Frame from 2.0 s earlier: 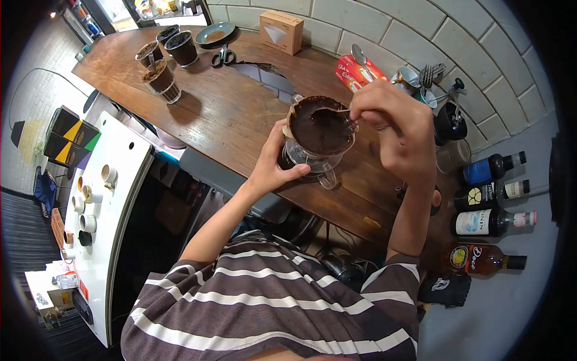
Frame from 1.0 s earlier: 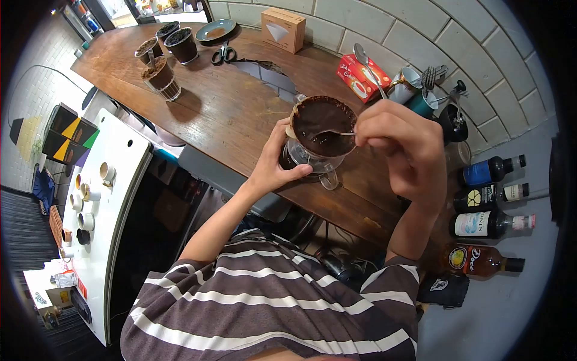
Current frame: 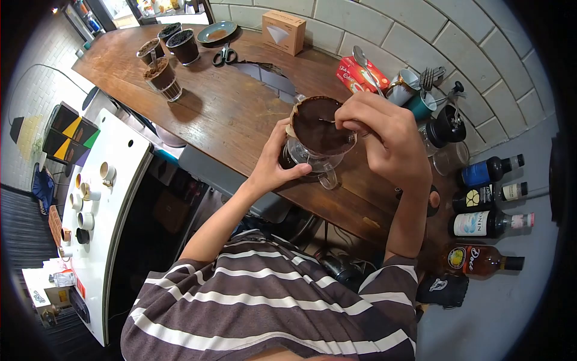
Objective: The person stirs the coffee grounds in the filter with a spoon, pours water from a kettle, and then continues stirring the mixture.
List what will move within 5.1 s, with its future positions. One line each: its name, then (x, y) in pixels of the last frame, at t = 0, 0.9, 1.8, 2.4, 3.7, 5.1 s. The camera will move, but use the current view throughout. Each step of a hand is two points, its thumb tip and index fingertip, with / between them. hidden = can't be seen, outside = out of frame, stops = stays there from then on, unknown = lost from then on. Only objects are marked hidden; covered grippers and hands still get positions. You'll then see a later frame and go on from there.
small metal spoon: (330, 122) (332, 127) (338, 135) (350, 141) (350, 108) (341, 118)
right hand: (359, 126)/(345, 118) (343, 118)/(343, 120) (361, 126)/(360, 131) (382, 148)/(376, 141) (372, 104)/(371, 105) (360, 96)/(355, 107)

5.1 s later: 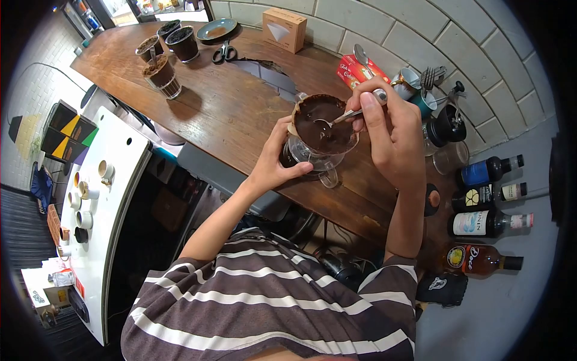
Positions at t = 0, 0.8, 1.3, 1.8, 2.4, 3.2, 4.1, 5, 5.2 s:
small metal spoon: (344, 116) (333, 127) (328, 121) (335, 118) (351, 116) (347, 126) (329, 141) (352, 110) (343, 113)
right hand: (363, 95)/(358, 106) (355, 117)/(348, 120) (340, 114)/(341, 110) (347, 105)/(347, 108) (365, 109)/(363, 108) (357, 118)/(355, 117) (345, 160)/(344, 150) (372, 123)/(369, 112) (363, 127)/(362, 116)

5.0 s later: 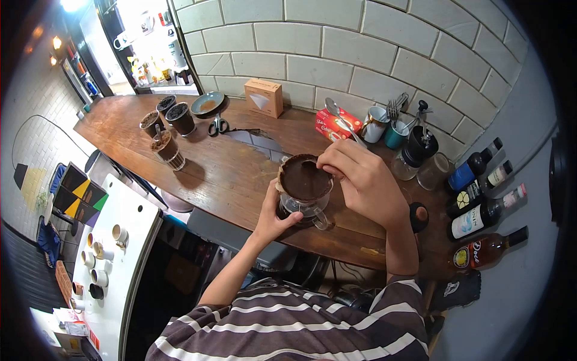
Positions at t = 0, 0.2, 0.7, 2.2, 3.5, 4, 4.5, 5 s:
small metal spoon: (315, 164) (310, 168) (306, 184) (306, 185) (309, 177) (310, 182) (303, 179) (310, 171)
right hand: (333, 169)/(327, 163) (328, 174)/(323, 167) (324, 190)/(315, 181) (329, 192)/(313, 182) (326, 180)/(323, 176) (325, 179)/(323, 175) (311, 170)/(309, 168) (317, 159)/(317, 158)

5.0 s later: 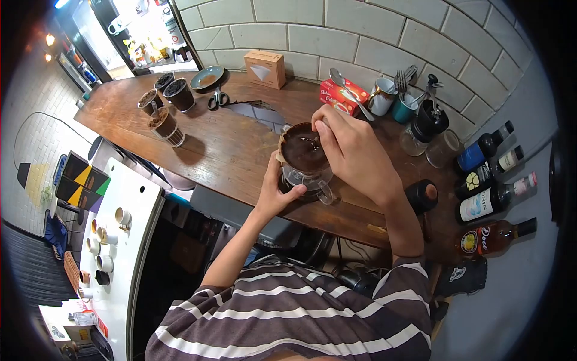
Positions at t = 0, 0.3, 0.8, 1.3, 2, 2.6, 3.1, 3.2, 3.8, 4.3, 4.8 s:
small metal spoon: (313, 139) (329, 124) (328, 116) (326, 113) (320, 117) (314, 120) (308, 133) (303, 136) (305, 152) (317, 155) (338, 151)
right hand: (321, 126)/(320, 125) (342, 116)/(343, 114) (336, 109)/(340, 106) (336, 102)/(335, 104) unknown

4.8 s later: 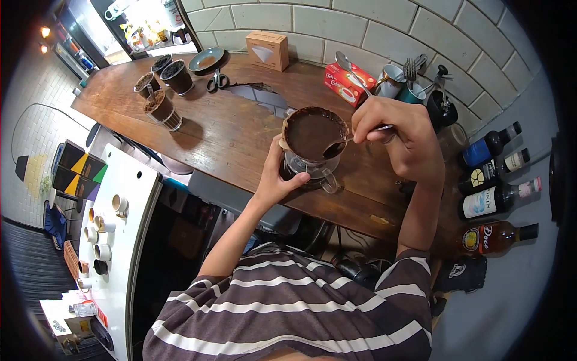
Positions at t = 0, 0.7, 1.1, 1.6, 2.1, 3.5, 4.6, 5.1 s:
small metal spoon: (349, 139) (358, 138) (341, 135) (348, 110) (348, 121) (328, 116) (332, 114) (329, 123)
right hand: (379, 134)/(364, 131) (385, 134)/(376, 130) (366, 133)/(352, 126) (372, 108)/(365, 101) (365, 116)/(363, 112) (332, 97)/(332, 108) (350, 80)/(341, 96) (347, 107)/(347, 109)

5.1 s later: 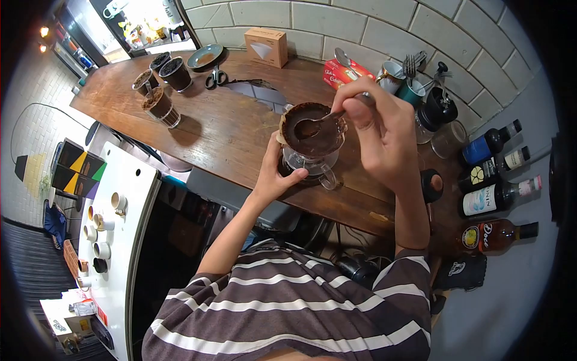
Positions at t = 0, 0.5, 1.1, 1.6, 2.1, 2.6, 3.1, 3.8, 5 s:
small metal spoon: (327, 117) (308, 131) (319, 119) (305, 119) (312, 127) (316, 130) (310, 130) (317, 124) (314, 130)
right hand: (345, 101)/(345, 104) (316, 128)/(317, 124) (331, 117)/(327, 109) (323, 129)/(320, 125) (333, 130)/(322, 126) (334, 134)/(323, 127) (329, 129)/(321, 127) (334, 119)/(326, 114) (329, 125)/(321, 122)

